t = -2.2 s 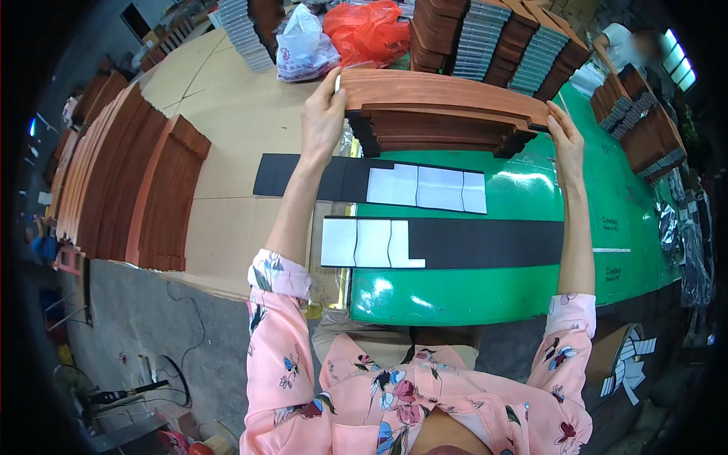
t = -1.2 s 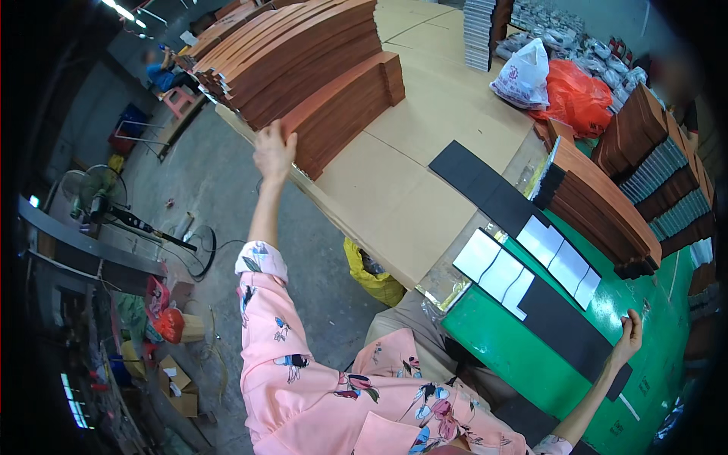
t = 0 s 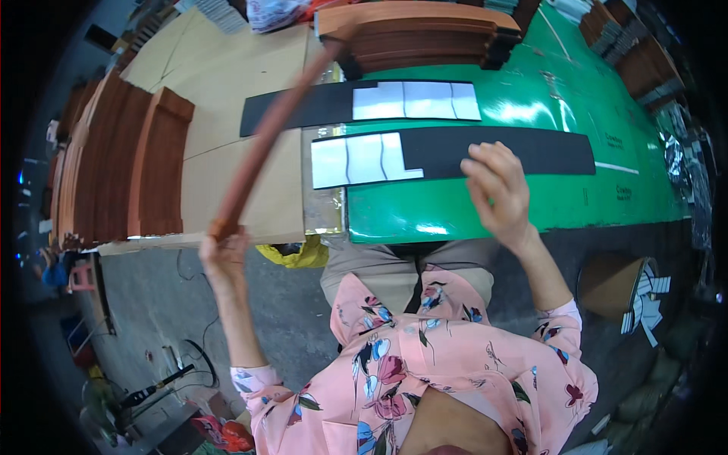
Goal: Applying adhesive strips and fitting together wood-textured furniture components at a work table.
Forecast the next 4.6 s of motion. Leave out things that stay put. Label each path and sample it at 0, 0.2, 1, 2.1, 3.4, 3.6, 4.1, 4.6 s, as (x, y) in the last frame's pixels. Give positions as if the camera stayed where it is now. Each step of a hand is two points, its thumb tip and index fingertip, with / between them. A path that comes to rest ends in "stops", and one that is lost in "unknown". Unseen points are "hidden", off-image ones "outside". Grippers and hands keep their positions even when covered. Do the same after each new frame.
curved wood-grain panel: (271, 127) (465, 208) (462, 197) (462, 197) (462, 197) (462, 197) (462, 197) (473, 199)
small black foam pad: hidden hidden hidden (448, 194) (402, 259) (402, 269) (407, 207) (396, 206)
left hand: (207, 235)/(222, 218) (333, 221)/(346, 212) (374, 173)/(380, 166) (373, 172)/(379, 165) (378, 273)/(387, 261) (375, 280)/(387, 270) (378, 219)/(370, 195) (385, 216)/(380, 197)
right hand: (472, 183)/(463, 168) (468, 223)/(467, 200) (439, 175)/(438, 162) (439, 184)/(433, 179) (409, 264)/(400, 250) (408, 272)/(398, 259) (405, 215)/(405, 198) (400, 211)/(395, 196)

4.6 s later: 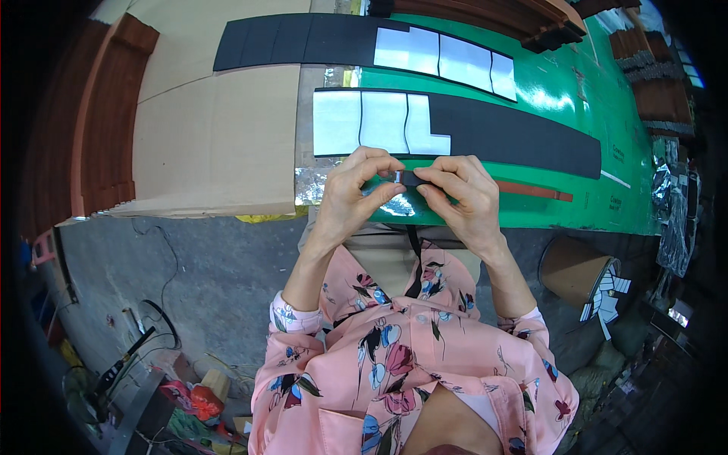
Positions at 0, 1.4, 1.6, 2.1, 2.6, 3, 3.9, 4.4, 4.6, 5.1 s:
curved wood-grain panel: (500, 187) (512, 184) (493, 181) (468, 178) (478, 190) (478, 190) (478, 190) (469, 179) (465, 180) (462, 181)
small black foam pad: hidden hidden hidden hidden hidden hidden (589, 176) (560, 197) (559, 197) (553, 195)
left hand: (400, 192)/(399, 168) (394, 185)/(404, 167) (389, 185)/(405, 171) (398, 188)/(404, 175) (391, 88)/(388, 68) (386, 97)/(386, 76) (472, 149)/(484, 132) (543, 206)/(548, 190) (542, 201)/(545, 189) (542, 200)/(544, 186)
right hand: (423, 189)/(423, 172) (449, 183)/(450, 164) (439, 193)/(433, 180) (475, 175)/(469, 161) (412, 45)/(410, 38) (397, 42)/(398, 37) (587, 178)/(581, 167) (563, 205)/(567, 193) (562, 204)/(568, 193) (557, 202)/(563, 192)

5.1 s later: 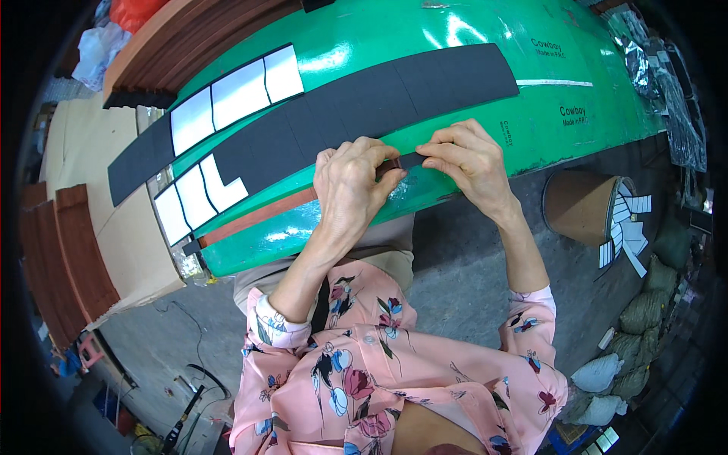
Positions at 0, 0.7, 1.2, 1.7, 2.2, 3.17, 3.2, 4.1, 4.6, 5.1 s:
left hand: (399, 174)/(390, 157) (399, 177)/(390, 157) (401, 176)/(394, 155) (398, 176)/(393, 157) (399, 176)/(396, 158) (399, 178)/(392, 157) (399, 178)/(392, 157) (403, 175)/(395, 156) (402, 171)/(394, 153) (395, 173)/(415, 159)
right hand: (427, 165)/(425, 149) (424, 164)/(422, 148) (424, 165)/(424, 151) (432, 169)/(430, 156) (441, 167)/(440, 149) (428, 165)/(426, 150) (428, 165)/(426, 150) (427, 166)/(425, 152) (438, 161)/(438, 144) (438, 159)/(437, 144)

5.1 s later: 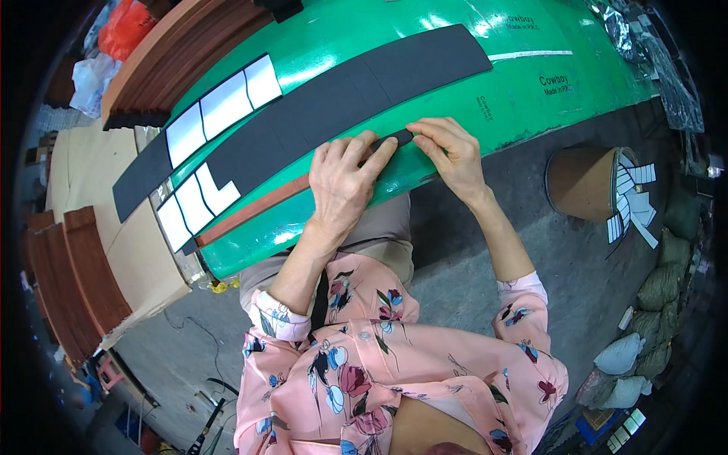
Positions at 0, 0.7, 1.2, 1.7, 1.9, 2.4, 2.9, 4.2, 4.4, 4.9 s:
curved wood-grain panel: (300, 184) (289, 189) (293, 187) (282, 191) (312, 179) (241, 185) (165, 26) (172, 17) stops
small black foam pad: (190, 246) (188, 249) (190, 245) (183, 250) (188, 242) (166, 241) (113, 117) hidden hidden hidden
small black foam pad: (400, 138) (393, 140) (401, 139) (389, 138) (419, 137) (352, 120) outside hidden hidden hidden
left hand: (375, 159)/(390, 141) (376, 154)/(371, 137) (377, 145)/(373, 133) (339, 150)/(350, 134) (236, 216)/(229, 201) (152, 251)/(170, 235) (100, 124)/(103, 115) (180, 222)/(171, 211) (178, 198)/(170, 187) (180, 183)/(171, 173)
right hand: (415, 141)/(413, 125) (410, 144)/(408, 122) (408, 140)/(405, 124) (400, 139)/(396, 123) (432, 126)/(426, 118) (421, 100)/(418, 93) outside (185, 155)/(188, 152) (188, 148)/(192, 143) (188, 161)/(195, 160)

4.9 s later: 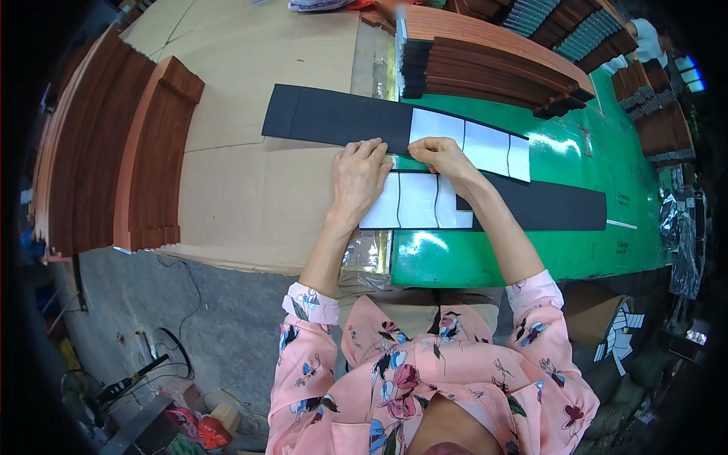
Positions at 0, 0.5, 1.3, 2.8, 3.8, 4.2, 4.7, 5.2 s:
small black foam pad: hidden (390, 146) (392, 152) (431, 213) (442, 130) (447, 129) (462, 129) hidden
left hand: (387, 165)/(383, 146) (396, 151)/(384, 140) (371, 139)/(369, 141) (180, 244)/(155, 255) (194, 230)/(150, 249) (192, 232)/(149, 254) (201, 230)/(157, 242) (206, 226)/(160, 246)
right hand: (410, 153)/(407, 155) (407, 158)/(394, 149) (417, 159)/(412, 156) (439, 227)/(434, 213) (450, 137)/(452, 134) (453, 131)/(454, 128) (469, 130)/(465, 124) (471, 128)/(462, 119)

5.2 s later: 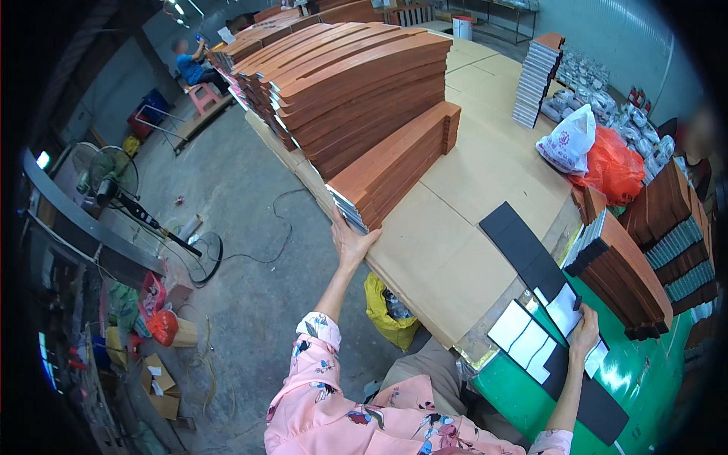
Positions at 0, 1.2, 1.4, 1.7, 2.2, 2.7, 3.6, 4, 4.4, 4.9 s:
small black foam pad: hidden (580, 266) (571, 247) (541, 200) (475, 142) (460, 136) (600, 237) (611, 451) outside outside
short stack of wood-grain panels: (398, 163) (396, 163) (393, 165) (393, 184) (383, 203) (387, 205) (471, 266) (528, 420) (540, 425) (543, 416)
left hand: (378, 233)/(331, 206) (376, 233)/(329, 206) (375, 237)/(328, 209) (373, 262)/(325, 239) (364, 287)/(354, 278) (300, 273)/(327, 262) (313, 297)/(339, 287) (441, 372)/(451, 359) (479, 369)/(479, 369) (509, 355)/(499, 340)
right hand: (584, 318)/(583, 308) (560, 293)/(585, 269) (544, 275)/(573, 250) (521, 223)/(545, 207) (465, 147)/(479, 148) (458, 141)/(463, 138) (588, 254)/(598, 240) outside/(607, 442) outside outside

